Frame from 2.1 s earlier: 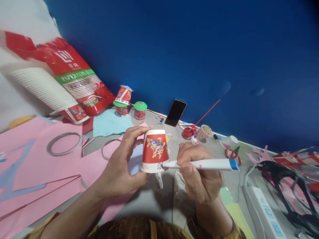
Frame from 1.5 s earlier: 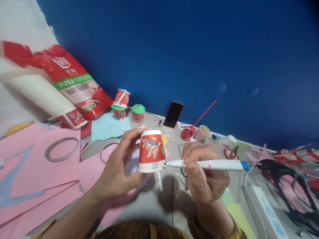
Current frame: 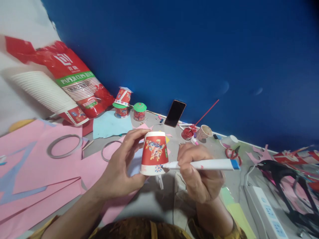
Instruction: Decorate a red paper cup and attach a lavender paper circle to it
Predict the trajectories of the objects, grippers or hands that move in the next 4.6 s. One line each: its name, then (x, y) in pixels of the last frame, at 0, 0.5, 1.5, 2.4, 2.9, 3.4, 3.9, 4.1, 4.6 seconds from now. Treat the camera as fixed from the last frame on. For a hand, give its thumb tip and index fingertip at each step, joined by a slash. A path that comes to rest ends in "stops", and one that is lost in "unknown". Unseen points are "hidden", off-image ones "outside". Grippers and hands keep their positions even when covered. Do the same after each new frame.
white marker with blue end: (201, 165) (206, 163) (188, 168) (185, 166) (183, 164) (183, 164) (188, 163) stops
left hand: (151, 168)/(151, 133) (152, 168)/(151, 133) (156, 168)/(155, 136) (157, 170)/(156, 138) stops
right hand: (177, 167)/(176, 170) (183, 164)/(180, 168) (170, 168)/(168, 170) (170, 167)/(166, 170) (168, 166)/(165, 170) (167, 166)/(165, 170) (173, 165)/(171, 167) stops

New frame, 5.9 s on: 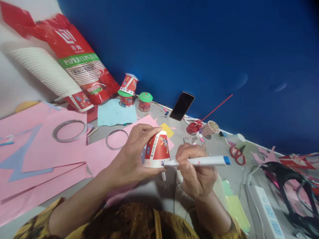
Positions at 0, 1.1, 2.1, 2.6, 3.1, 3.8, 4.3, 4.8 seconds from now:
red patterned paper cup: (158, 149) (158, 151) (159, 150) (160, 149) (160, 149) (160, 150) (158, 144) (156, 143)
white marker with blue end: (196, 161) (193, 161) (203, 159) (200, 161) (200, 160) (202, 161) (205, 158) (205, 156)
left hand: (161, 162)/(165, 130) (163, 163)/(167, 133) (164, 163)/(165, 130) (163, 162)/(164, 130) (162, 162)/(164, 131) (164, 162)/(166, 132) (158, 154)/(160, 124) (158, 152)/(159, 125)
right hand: (177, 162)/(175, 165) (175, 161)/(173, 165) (185, 158)/(183, 160) (181, 160)/(179, 164) (182, 160)/(178, 163) (182, 160)/(181, 162) (189, 153)/(186, 153) (188, 151)/(183, 147)

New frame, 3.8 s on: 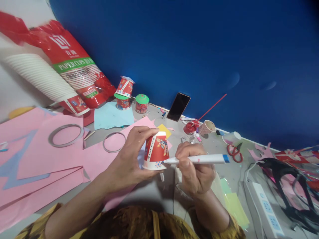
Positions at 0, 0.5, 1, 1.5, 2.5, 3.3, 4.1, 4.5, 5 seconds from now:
red patterned paper cup: (157, 151) (154, 145) (153, 144) (147, 141) (155, 143) (155, 149) (155, 149) stops
white marker with blue end: (196, 159) (200, 156) (200, 154) (175, 157) (198, 170) (189, 175) (188, 176) (188, 175) (192, 175)
left hand: (161, 163)/(162, 132) (155, 155)/(156, 125) (155, 153)/(155, 126) (151, 149)/(147, 121) (150, 152)/(155, 123) (147, 161)/(158, 131) stops
right hand: (178, 160)/(177, 162) (184, 153)/(181, 153) (184, 150)/(179, 146) (160, 157)/(160, 157) (194, 171)/(180, 160) (176, 173)/(173, 172) (174, 173)/(172, 172) (175, 171)/(171, 171) (177, 171)/(175, 170)

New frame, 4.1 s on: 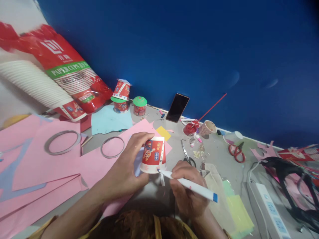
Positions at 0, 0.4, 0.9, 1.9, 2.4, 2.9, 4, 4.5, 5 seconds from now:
white marker with blue end: (187, 184) (188, 183) (192, 183) (193, 183) (196, 183) (194, 182) stops
right hand: (174, 181)/(171, 180) (174, 179)/(170, 179) (176, 179)/(174, 178) (177, 176)/(175, 179) (178, 176)/(178, 178) (177, 175)/(177, 178) (176, 176)/(176, 182) stops

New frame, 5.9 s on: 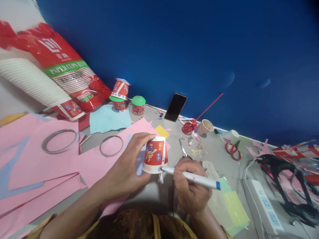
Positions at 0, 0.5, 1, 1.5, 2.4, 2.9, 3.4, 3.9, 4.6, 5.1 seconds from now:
red patterned paper cup: (156, 155) (156, 154) (157, 152) (156, 152) (156, 147) (156, 149) (157, 150) stops
white marker with blue end: (190, 177) (202, 175) (181, 174) (178, 173) (200, 177) (191, 174) (191, 175) (191, 175) stops
left hand: (148, 165)/(158, 138) (147, 165)/(157, 136) (149, 164)/(155, 135) (151, 162)/(156, 134) (146, 159)/(152, 131) (146, 159)/(154, 132) stops
right hand: (176, 170)/(175, 175) (188, 167)/(183, 165) (167, 167)/(168, 165) (168, 166)/(168, 165) (190, 175)/(179, 166) (177, 169)/(177, 170) stops

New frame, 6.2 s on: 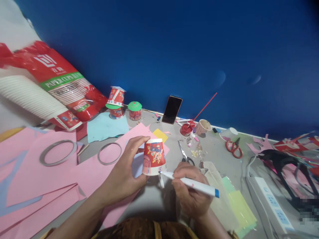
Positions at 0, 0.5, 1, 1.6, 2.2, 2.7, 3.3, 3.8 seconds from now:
white marker with blue end: (189, 183) (191, 183) (194, 180) (195, 181) (194, 182) (195, 181) (196, 183) (198, 183)
right hand: (174, 176)/(172, 180) (175, 176)/(174, 180) (179, 175)/(178, 179) (179, 176)/(177, 180) (178, 176)/(177, 180) (179, 175)/(178, 179) (180, 177)/(178, 182) (183, 176)/(182, 179)

